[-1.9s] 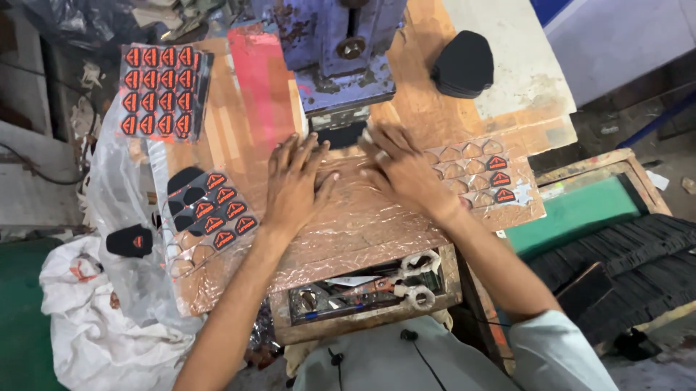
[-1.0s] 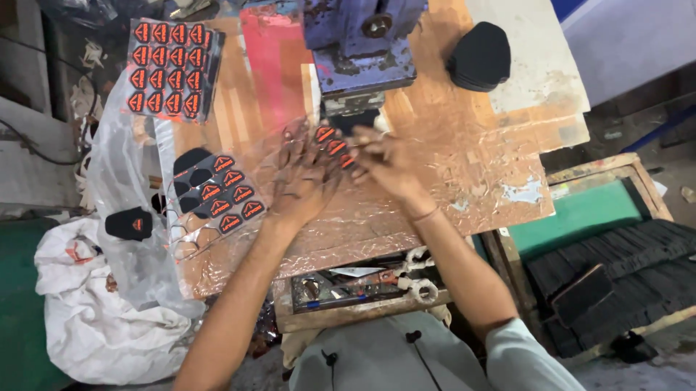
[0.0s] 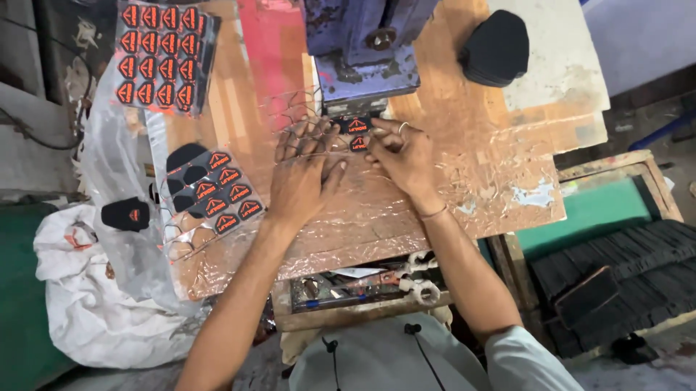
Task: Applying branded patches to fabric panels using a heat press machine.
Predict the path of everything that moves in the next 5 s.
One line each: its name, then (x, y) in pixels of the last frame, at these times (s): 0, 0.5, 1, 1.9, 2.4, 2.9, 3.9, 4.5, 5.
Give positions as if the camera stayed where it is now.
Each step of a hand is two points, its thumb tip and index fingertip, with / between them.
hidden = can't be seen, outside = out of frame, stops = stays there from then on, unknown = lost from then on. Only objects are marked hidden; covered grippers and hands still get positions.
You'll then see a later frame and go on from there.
clear sheet of orange logo patches: (321, 125) (324, 124) (348, 114) (348, 114) (348, 114) (348, 114) (200, 197) (194, 214) (194, 214)
clear sheet of orange logo patches: (211, 202) (211, 202) (179, 204) (339, 217) (400, 226) (474, 168) (492, 179) stops
black fabric panel: (195, 173) (195, 173) (145, 184) (349, 179) (157, 186) hidden hidden hidden hidden
black fabric panel: (355, 122) (355, 122) (355, 122) (355, 122) (355, 122) (355, 122) (207, 165) (200, 181) (200, 181)
black fabric panel: hidden hidden hidden hidden hidden hidden (498, 42) (345, 138) (354, 124)
left hand: (343, 162)/(333, 123) (343, 169)/(333, 131) (181, 200)/(153, 182) (323, 207)/(319, 134) (144, 182)/(117, 161) (287, 171)/(266, 141) (244, 215)/(221, 174) (337, 169)/(313, 126) (342, 162)/(331, 125)
right hand: (368, 139)/(373, 120) (375, 149)/(374, 129) (416, 188)/(416, 172) (372, 219)/(365, 214) (448, 226)/(446, 228) (510, 165)/(527, 149) (521, 60)/(520, 55) (361, 185)/(366, 135) (371, 159)/(374, 121)

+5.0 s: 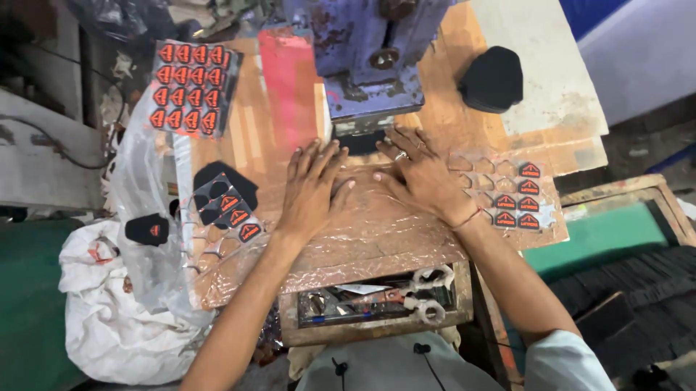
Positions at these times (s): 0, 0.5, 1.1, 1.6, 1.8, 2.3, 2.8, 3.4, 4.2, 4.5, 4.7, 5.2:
clear sheet of orange logo patches: (217, 226) (217, 226) (217, 226) (217, 226) (217, 226) (217, 226) (217, 226) (217, 226) (336, 222) (335, 238) (328, 237) (416, 234)
clear sheet of orange logo patches: (495, 193) (518, 202) (332, 184) (352, 182) (354, 165) (349, 138) stops
black fabric panel: (224, 192) (224, 192) (224, 192) (224, 192) (224, 192) (224, 192) (224, 192) (224, 192) (340, 194) (333, 185) (336, 194) (202, 191)
left hand: (350, 181)/(340, 147) (346, 183)/(338, 148) (342, 189)/(346, 149) (346, 190)/(341, 151) (352, 193)/(341, 150) (345, 187)/(337, 153) (346, 185)/(338, 151) (320, 186)/(302, 144) (349, 207)/(331, 175) (344, 195)/(326, 166) (338, 221)/(306, 151) (201, 195)/(163, 179)
right hand: (377, 177)/(379, 143) (527, 204)/(556, 201) (384, 197)/(377, 170) (394, 201)/(395, 165) (398, 176)/(401, 142) (388, 145)/(392, 123) (385, 143)/(389, 135) (411, 164)/(418, 165) (378, 224)/(379, 228) (368, 243)/(374, 241) (368, 236)/(371, 232) (452, 217)/(444, 211)

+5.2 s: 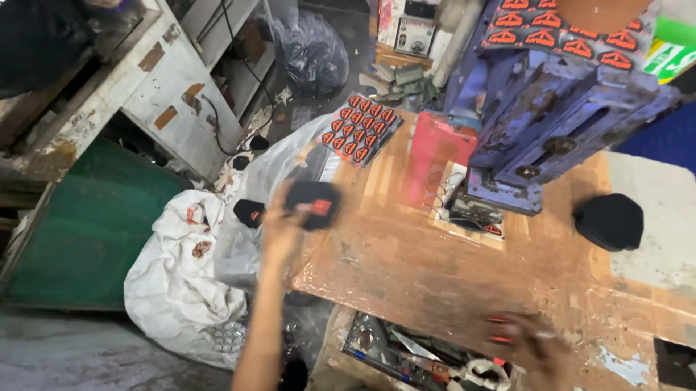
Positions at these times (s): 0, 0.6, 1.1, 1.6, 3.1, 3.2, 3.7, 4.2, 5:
clear sheet of orange logo patches: (478, 323) (549, 306) (555, 315) (555, 315) (555, 315) (555, 315) (561, 332) (414, 228) (432, 201)
clear sheet of orange logo patches: (462, 209) (462, 209) (416, 215) (330, 216) (317, 231) stops
black fabric panel: (471, 219) (471, 219) (425, 213) (332, 215) (320, 226) stops
black fabric panel: hidden hidden (592, 216) hidden (453, 225) stops
left hand: (310, 208)/(291, 185) (436, 237)/(455, 216) (406, 237)/(419, 224) (349, 253)/(340, 224) (432, 256)/(434, 224) (432, 255)/(435, 224) (428, 259)/(434, 231) (426, 258)/(428, 234) (433, 261)/(432, 229)
right hand: (517, 325)/(509, 316) (593, 323)/(607, 320) (579, 245)/(594, 231) unknown

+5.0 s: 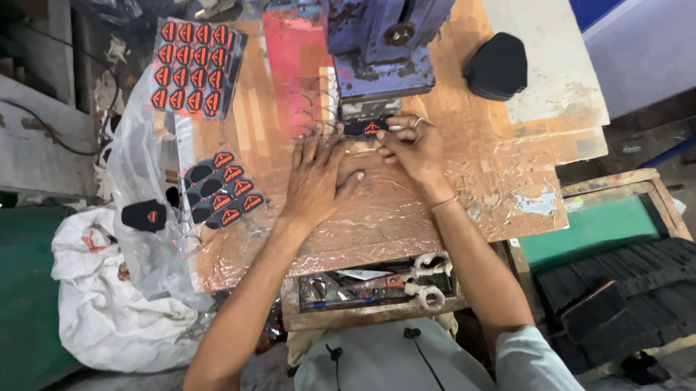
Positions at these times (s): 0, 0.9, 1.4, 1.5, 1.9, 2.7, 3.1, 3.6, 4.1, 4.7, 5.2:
clear sheet of orange logo patches: (335, 109) (325, 116) (334, 108) (334, 108) (334, 108) (334, 108) (334, 108) (334, 108) (338, 133) (240, 179) (257, 175)
clear sheet of orange logo patches: (213, 200) (213, 200) (195, 216) (184, 225) (315, 175) (335, 224) (391, 218) (496, 175) stops
black fabric panel: (213, 191) (213, 191) (192, 211) (180, 220) (312, 168) (338, 166) (242, 166) hidden hidden hidden hidden
black fabric panel: (364, 127) (364, 127) (364, 127) (364, 127) (364, 127) (364, 127) (364, 127) (364, 127) (364, 132) (260, 166) (271, 169)
black fabric panel: hidden hidden hidden hidden hidden hidden hidden hidden (498, 58) (506, 50) (471, 89)
left hand: (361, 175)/(347, 140) (362, 177)/(350, 138) (217, 225)/(179, 206) (205, 235)/(191, 223) (332, 181)/(312, 159) (314, 229)/(325, 137) (236, 182)/(217, 156) (332, 169)/(311, 135) (344, 153)/(351, 143) (273, 212)/(250, 190) (293, 199)/(269, 172)
right hand: (381, 134)/(388, 121) (377, 141)/(381, 127) (421, 189)/(418, 184) (423, 191)/(420, 183) (356, 181)/(357, 169) (356, 233)/(344, 224) (428, 230)/(421, 217) (532, 180)/(547, 164) (500, 96)/(507, 71) (512, 88)/(517, 65) unknown

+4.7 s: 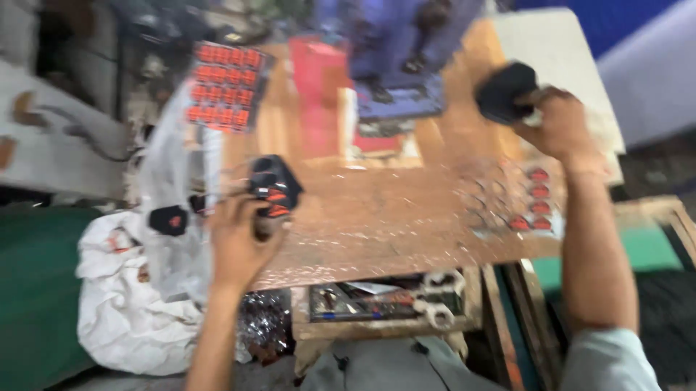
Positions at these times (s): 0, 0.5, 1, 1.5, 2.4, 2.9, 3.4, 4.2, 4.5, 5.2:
clear sheet of orange logo patches: (256, 195) (271, 193) (278, 197) (253, 197) (233, 210) stops
clear sheet of orange logo patches: (508, 199) (508, 199) (508, 199) (508, 199) (508, 199) (508, 199) (532, 235) (368, 142) (353, 139) (352, 136)
black fabric panel: (275, 185) (285, 188) (292, 191) (274, 190) (247, 198) stops
black fabric panel: (508, 92) (475, 125) (437, 162) (395, 204) (369, 165) (369, 165) (368, 157) stops
left hand: (283, 228)/(263, 206) (303, 218)/(283, 191) (306, 221)/(291, 197) (283, 223)/(269, 201) (361, 200)/(353, 166) (364, 200)/(355, 166) (361, 203)/(353, 171) (367, 203)/(356, 172) (369, 201)/(355, 170) (371, 197)/(353, 160)

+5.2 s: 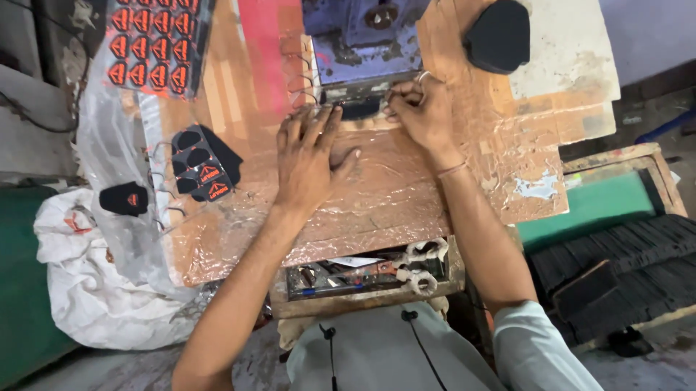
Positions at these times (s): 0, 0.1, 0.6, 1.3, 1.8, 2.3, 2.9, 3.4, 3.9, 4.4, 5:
clear sheet of orange logo patches: (190, 174) (190, 174) (190, 174) (300, 210) (339, 258) (304, 211) (442, 168) (468, 140) (496, 147) stops
clear sheet of orange logo patches: (332, 81) (332, 84) (315, 87) (315, 87) (315, 87) (315, 87) (315, 87) (315, 87) (358, 107) (207, 166) (202, 176)
black fabric panel: (208, 157) (208, 157) (208, 157) (318, 178) (348, 258) (315, 184) (229, 186) hidden hidden hidden hidden
black fabric panel: (357, 108) (357, 108) (357, 108) (357, 108) (357, 108) (357, 108) (357, 108) (357, 108) (361, 115) (219, 184) (213, 190)
black fabric panel: hidden hidden hidden hidden hidden hidden hidden hidden (508, 37) (406, 141) (356, 108)
left hand: (358, 154)/(334, 111) (358, 153)/(335, 110) (220, 141)/(213, 116) (310, 164)/(303, 158) (313, 152)/(319, 148) (319, 174)/(301, 151) (214, 180)/(189, 160) (277, 144)/(241, 117) (340, 134)/(351, 120) (222, 221)/(217, 198) (348, 152)/(337, 112)
right hand: (394, 99)/(395, 92) (394, 101)/(396, 94) (424, 152)/(422, 131) (324, 178)/(319, 157) (382, 252)/(377, 249) (336, 190)/(334, 183) (494, 159)/(490, 150) (517, 143)/(519, 126) (509, 85)/(532, 48) (442, 177)/(440, 152) (374, 149)/(375, 105)

